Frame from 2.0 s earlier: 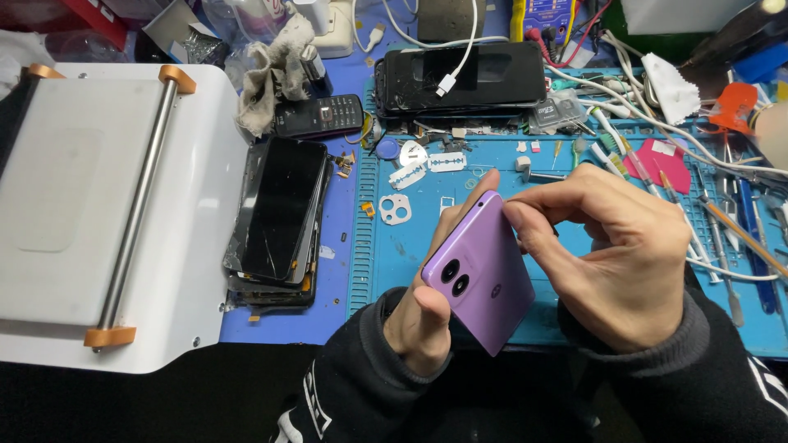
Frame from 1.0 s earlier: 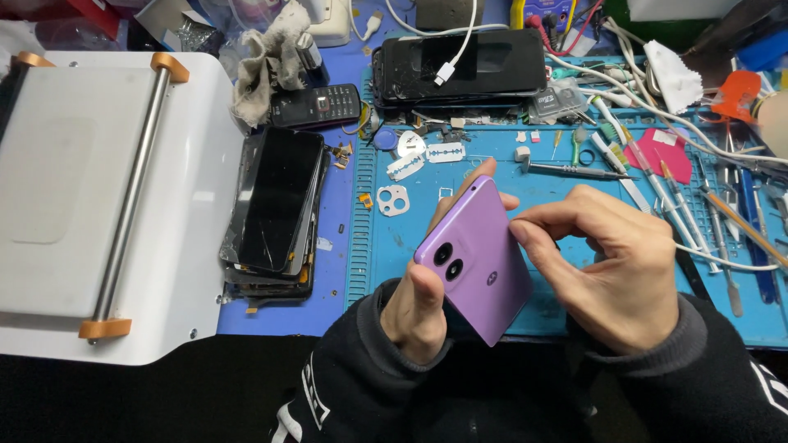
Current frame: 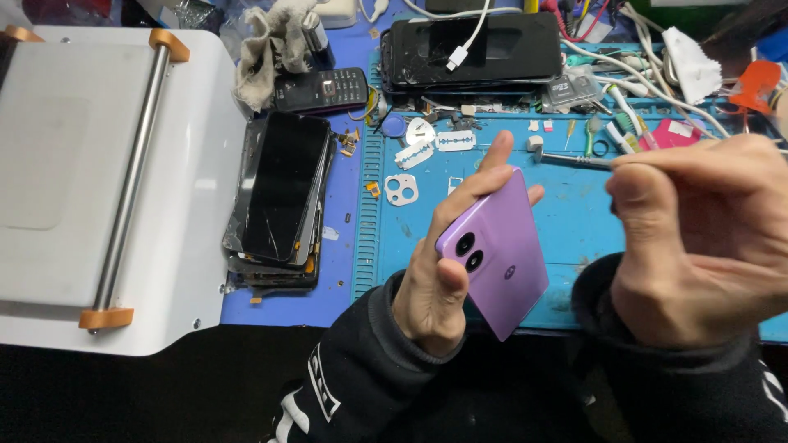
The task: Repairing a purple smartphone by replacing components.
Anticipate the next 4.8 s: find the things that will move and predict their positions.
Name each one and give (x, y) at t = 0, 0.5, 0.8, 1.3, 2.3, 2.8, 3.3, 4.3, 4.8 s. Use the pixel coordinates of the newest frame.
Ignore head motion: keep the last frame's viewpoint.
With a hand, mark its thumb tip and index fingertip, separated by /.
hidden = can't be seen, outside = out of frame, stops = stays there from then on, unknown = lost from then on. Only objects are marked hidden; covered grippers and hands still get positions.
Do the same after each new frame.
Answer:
small dark pry pick: (611, 166) (531, 173) (530, 171) (533, 173) hidden hidden hidden hidden hidden
left hand: (450, 272)/(502, 172) (457, 282)/(503, 165) (461, 284)/(506, 167) (458, 282)/(502, 171) (452, 276)/(506, 171) (451, 266)/(490, 173) (452, 260)/(489, 163) (463, 261)/(492, 171) (461, 261)/(485, 171)
right hand: (618, 173)/(621, 170) (543, 176)/(545, 170) (542, 170)/(544, 168) (544, 171)/(547, 168) (546, 188)/(549, 182) (537, 214)/(546, 212) (539, 207)/(549, 204) (527, 173)/(538, 180) (528, 175)/(536, 178)

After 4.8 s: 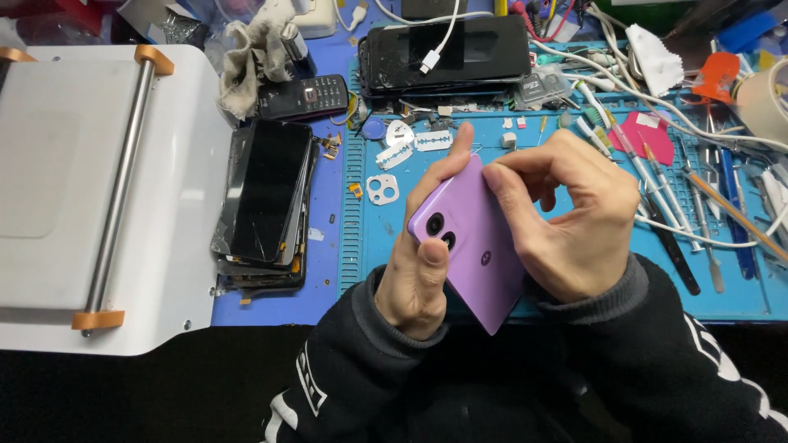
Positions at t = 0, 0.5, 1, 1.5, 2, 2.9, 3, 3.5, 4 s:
purple smartphone: (473, 242) (481, 241) (481, 241) (473, 244) (473, 244) (489, 255) (489, 255) (485, 260) (477, 254)
left hand: (432, 247)/(454, 163) (441, 241)/(462, 162) (444, 243)/(462, 163) (436, 244)/(464, 168) (437, 242)/(463, 167) (458, 258)/(478, 180) (456, 258)/(479, 180) (456, 252)/(474, 185) (463, 233)/(470, 166)
right hand: (497, 165)/(504, 168) (512, 195)/(515, 192) (502, 173)/(508, 171) (503, 177)/(511, 177) (513, 206)/(518, 200) (541, 260)/(544, 252) (543, 265)/(546, 257) (547, 288)/(552, 279) (544, 282)/(547, 277)

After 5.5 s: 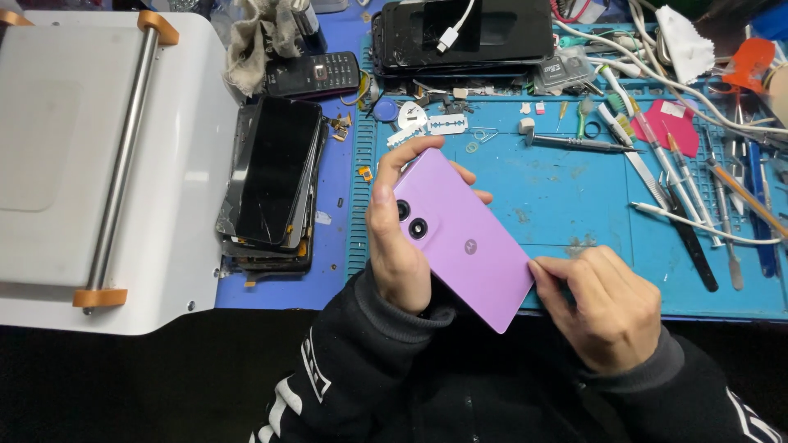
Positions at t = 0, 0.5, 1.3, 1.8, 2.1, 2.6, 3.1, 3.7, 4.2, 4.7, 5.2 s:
purple smartphone: (462, 236) (453, 231) (449, 226) (453, 231) (452, 232) (457, 233) stops
small dark pry pick: hidden (504, 174) (470, 148) (468, 147) hidden hidden hidden hidden hidden hidden hidden
left hand: (378, 184)/(438, 143) (351, 216)/(438, 137) (362, 223)/(447, 131) (368, 232)/(448, 133) (370, 230)/(448, 133) (376, 228)/(451, 143) (386, 225)/(454, 143) (393, 213)/(463, 142) (396, 218)/(468, 146) (393, 216)/(464, 143) (389, 211)/(460, 141)
right hand: (536, 265)/(547, 262) (511, 180)/(522, 155) (484, 155)/(483, 143) (484, 155)/(482, 143) (476, 151)/(485, 152) (485, 169)/(492, 162) (503, 203)/(510, 196) (504, 199)/(514, 201) (493, 171)/(506, 175) (507, 205)/(513, 205) (497, 188)/(504, 186)

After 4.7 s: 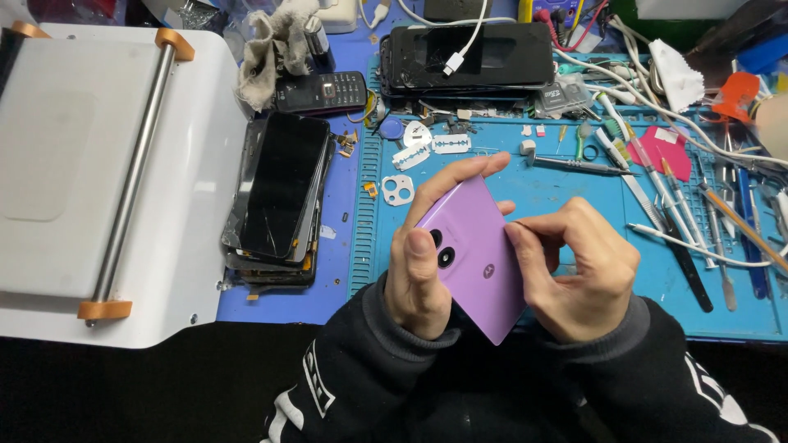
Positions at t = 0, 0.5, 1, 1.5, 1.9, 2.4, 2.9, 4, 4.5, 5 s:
left hand: (412, 235)/(474, 168) (408, 230)/(470, 166) (409, 222)/(472, 161) (417, 229)/(477, 165) (410, 228)/(473, 165) (402, 224)/(464, 154) (399, 226)/(463, 155) (383, 229)/(456, 157) stops
right hand: (513, 226)/(518, 226) (504, 209)/(511, 209) (506, 215)/(515, 217) (503, 196)/(514, 200) (522, 240)/(528, 238) (515, 233)/(522, 231) (518, 234)/(523, 228) (510, 202)/(512, 192) (507, 204)/(509, 189) (503, 206)/(508, 193)

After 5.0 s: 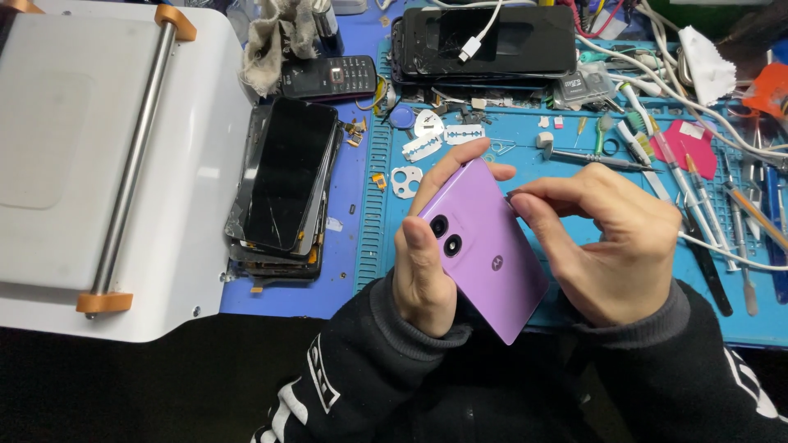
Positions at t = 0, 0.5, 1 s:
right hand: (522, 199)/(528, 186) (525, 203)/(532, 191) (520, 218)/(528, 198)

